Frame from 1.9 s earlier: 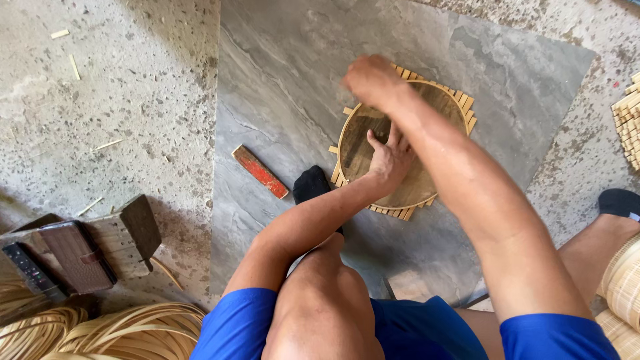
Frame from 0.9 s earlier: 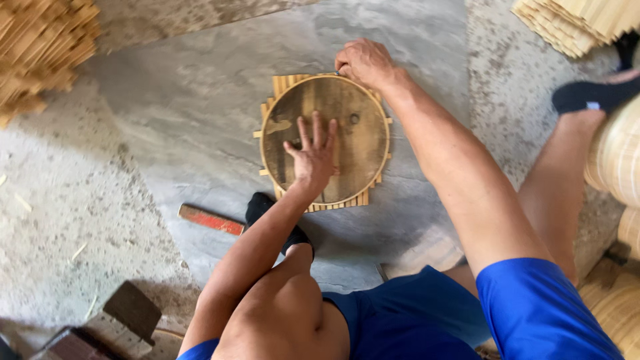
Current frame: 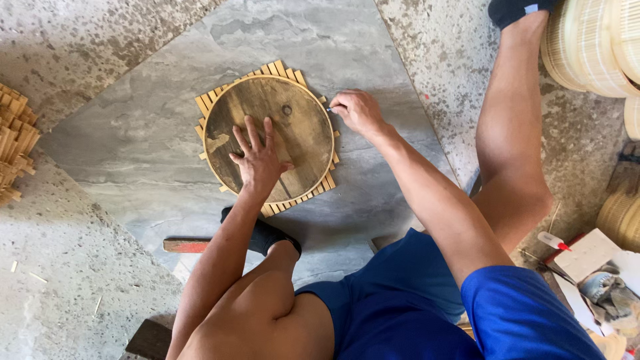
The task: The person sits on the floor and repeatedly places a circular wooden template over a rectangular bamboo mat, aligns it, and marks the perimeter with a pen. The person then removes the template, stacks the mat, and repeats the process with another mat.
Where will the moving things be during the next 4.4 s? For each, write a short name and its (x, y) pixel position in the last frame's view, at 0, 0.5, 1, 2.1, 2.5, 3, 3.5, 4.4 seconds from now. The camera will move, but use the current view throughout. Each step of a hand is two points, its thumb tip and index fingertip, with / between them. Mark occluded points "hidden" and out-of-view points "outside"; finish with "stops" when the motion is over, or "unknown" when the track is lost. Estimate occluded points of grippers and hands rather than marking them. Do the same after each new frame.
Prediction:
round wooden template: (268, 139) (265, 139) (255, 146) (249, 136) (269, 143) (266, 141) (267, 137) (279, 134)
small blue pen: (331, 109) (339, 144) hidden hidden hidden (271, 205) (318, 191) (348, 112)
left hand: (296, 169)/(268, 118) (294, 167)/(264, 117) (287, 165)/(265, 120) (275, 148)/(262, 110) (264, 152)/(269, 114) (258, 153)/(266, 113) (261, 156)/(269, 115) (248, 155)/(223, 134)
right hand: (332, 109)/(334, 107) (342, 144)/(344, 140) (262, 207)/(255, 199) (264, 211)/(264, 208) (244, 211)/(249, 207) (280, 214)/(271, 210) (324, 198)/(319, 194) (354, 110)/(350, 110)

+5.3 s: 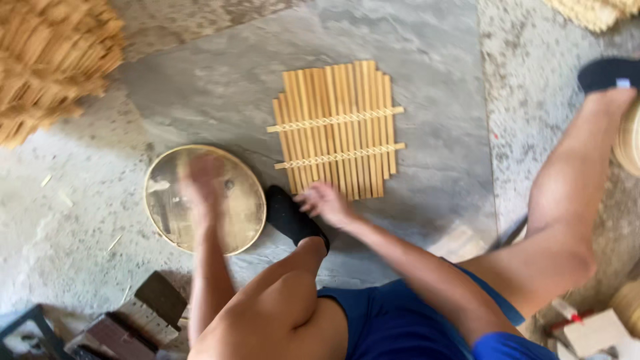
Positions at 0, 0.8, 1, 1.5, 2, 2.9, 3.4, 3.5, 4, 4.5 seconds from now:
round wooden template: (205, 200) (175, 217) stops
bamboo slat mat: (336, 131) (293, 117) outside outside hidden hidden outside outside hidden hidden
bamboo slat mat: hidden hidden hidden hidden outside outside (337, 101) (307, 123) (299, 121) (298, 121)
small blue pen: hidden hidden (404, 172) (404, 181) (425, 185) (499, 203) (451, 160) (425, 156) (367, 122) (391, 109)
left hand: (204, 165)/(204, 162) (225, 157)/(228, 156) (58, 154)/(67, 159) outside (258, 74)/(262, 75) outside (243, 128)/(240, 129) (231, 161)/(231, 163) (237, 122)/(236, 121) (218, 132)/(239, 132)
right hand: (310, 192)/(305, 190) (403, 156)/(396, 159) (408, 163)/(399, 163) (403, 166)/(396, 164) (423, 187)/(420, 184) (495, 205)/(490, 194) (461, 159)/(445, 162) (433, 151)/(420, 157) (368, 117)/(360, 125) (401, 97)/(388, 108)

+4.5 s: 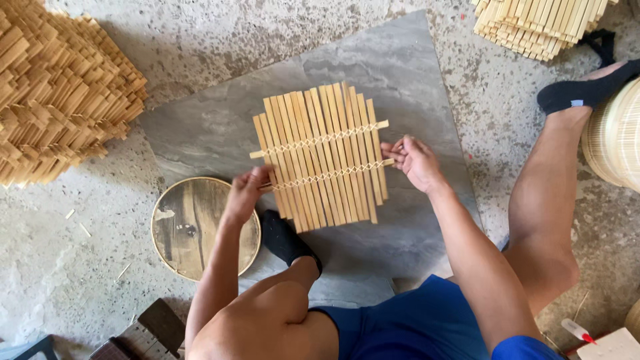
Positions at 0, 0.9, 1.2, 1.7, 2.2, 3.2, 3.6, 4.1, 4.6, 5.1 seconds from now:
round wooden template: (205, 229) (205, 229) (206, 232) (213, 223) (312, 162) (332, 166) stops
bamboo slat mat: (321, 157) (331, 153) (331, 153) (330, 161) (325, 154) (324, 163) (324, 163) (326, 161) (327, 165) (337, 166)
small blue pen: (402, 146) (402, 172) (388, 177) (380, 176) (373, 175) (391, 174) (389, 174) (402, 167) (397, 171) (409, 171)
left hand: (256, 167)/(272, 167) (208, 298)/(209, 292) (197, 286)/(201, 279) (204, 277)/(209, 270) (293, 216)/(294, 205) (271, 193)/(269, 190) (268, 194)/(268, 191) (263, 193)/(265, 190) (268, 194)/(270, 192) (275, 188)/(275, 185)
right hand: (410, 136)/(400, 145) (401, 165)/(399, 164) (388, 171)/(384, 170) (363, 196)/(357, 194) (379, 172)/(371, 178) (395, 168)/(387, 165) (395, 169)/(387, 166) (410, 161)/(399, 165) (405, 166)/(394, 169) (416, 164)/(407, 169)

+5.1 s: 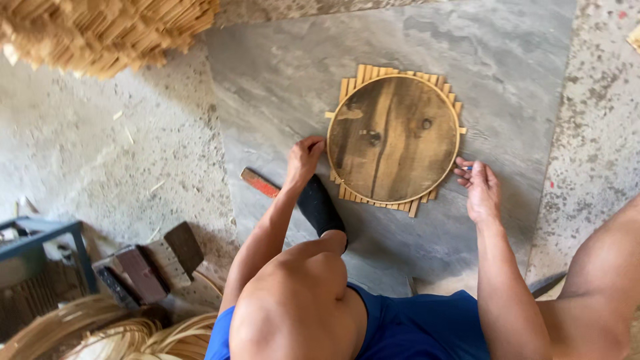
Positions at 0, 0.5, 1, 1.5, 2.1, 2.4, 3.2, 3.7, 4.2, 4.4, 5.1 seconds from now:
small blue pen: (467, 168) (472, 171) (472, 172) (484, 171) (483, 172) (473, 173) (474, 176) (459, 167) stops
left hand: (322, 143)/(322, 140) (327, 143)/(327, 140) (326, 141)/(327, 137) (311, 133)/(316, 132) (310, 132)/(315, 130) (325, 142)/(325, 140) (327, 138)/(327, 136) (321, 141)/(320, 139) (318, 138)/(315, 136) stops
right hand: (479, 163)/(466, 166) (482, 165)/(470, 167) (482, 166)/(471, 169) (494, 166)/(482, 168) (494, 166)/(482, 168) (485, 167)/(473, 169) (481, 168)/(469, 170) (471, 164)/(456, 165) stops

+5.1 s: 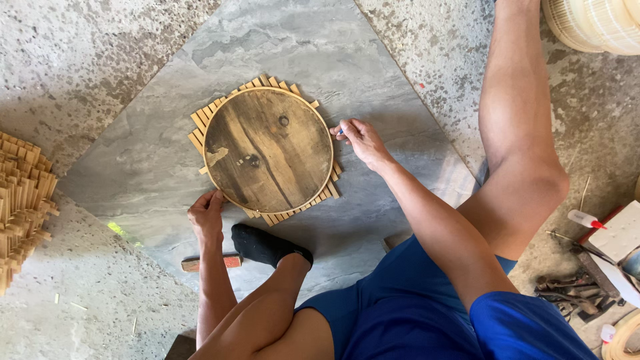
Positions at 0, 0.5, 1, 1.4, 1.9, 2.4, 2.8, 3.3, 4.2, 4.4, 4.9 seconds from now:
bamboo slat mat: (266, 150) (265, 149) (266, 150) (266, 149) (267, 149) (268, 153) (267, 152) (266, 155) (262, 157) (262, 157) (249, 164)
small blue pen: (340, 132) (340, 132) (339, 131) (340, 131) (341, 131) (343, 132) (349, 128) (351, 127) (359, 125) (363, 130) (358, 134)
left hand: (219, 193)/(219, 191) (219, 194)/(218, 192) (220, 194)/(218, 192) (220, 194)/(219, 191) (223, 193)/(222, 190) (224, 193)/(224, 191) (220, 192)/(221, 190) (220, 193)/(222, 191) (202, 199)/(210, 196) (211, 208)/(213, 205) (221, 212)/(222, 206)
right hand: (343, 123)/(336, 132) (341, 124)/(332, 131) (342, 124)/(334, 131) (342, 124)/(335, 131) (344, 123)/(335, 129) (345, 123)/(337, 130) (353, 119)/(347, 126) (355, 117)/(349, 125) (364, 117)/(358, 123) (364, 119)/(360, 126) (360, 124)/(357, 131)

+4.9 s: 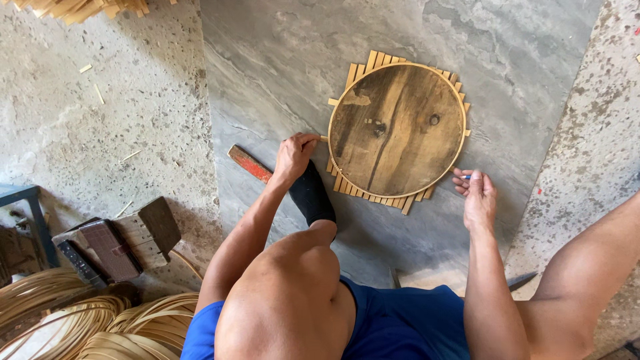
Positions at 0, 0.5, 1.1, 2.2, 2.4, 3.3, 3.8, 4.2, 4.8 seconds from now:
round wooden template: (397, 130) (397, 130) (397, 130) (395, 135) (394, 138) (416, 128) stops
bamboo slat mat: (397, 132) (408, 136) (436, 139) (376, 125) (376, 125) (376, 125) (437, 127) (426, 126) (401, 128)
small blue pen: (466, 177) (461, 169) (470, 167) (482, 122) (435, 95) (533, 135) (491, 155) (490, 153) (489, 126)
left hand: (314, 141)/(317, 137) (326, 134)/(324, 130) (328, 131)/(325, 127) (391, 157)/(407, 120) (394, 158)/(408, 120) (359, 136)/(361, 123) (348, 127)/(344, 124) (347, 124)/(343, 123) (369, 141)/(374, 116)
right hand: (478, 173)/(465, 174) (475, 165)/(460, 166) (482, 162)/(465, 163) (487, 125)/(483, 120) (440, 92)/(438, 90) (531, 132)/(525, 133) (501, 155)/(491, 156) (499, 152)/(489, 153) (493, 127)/(487, 128)

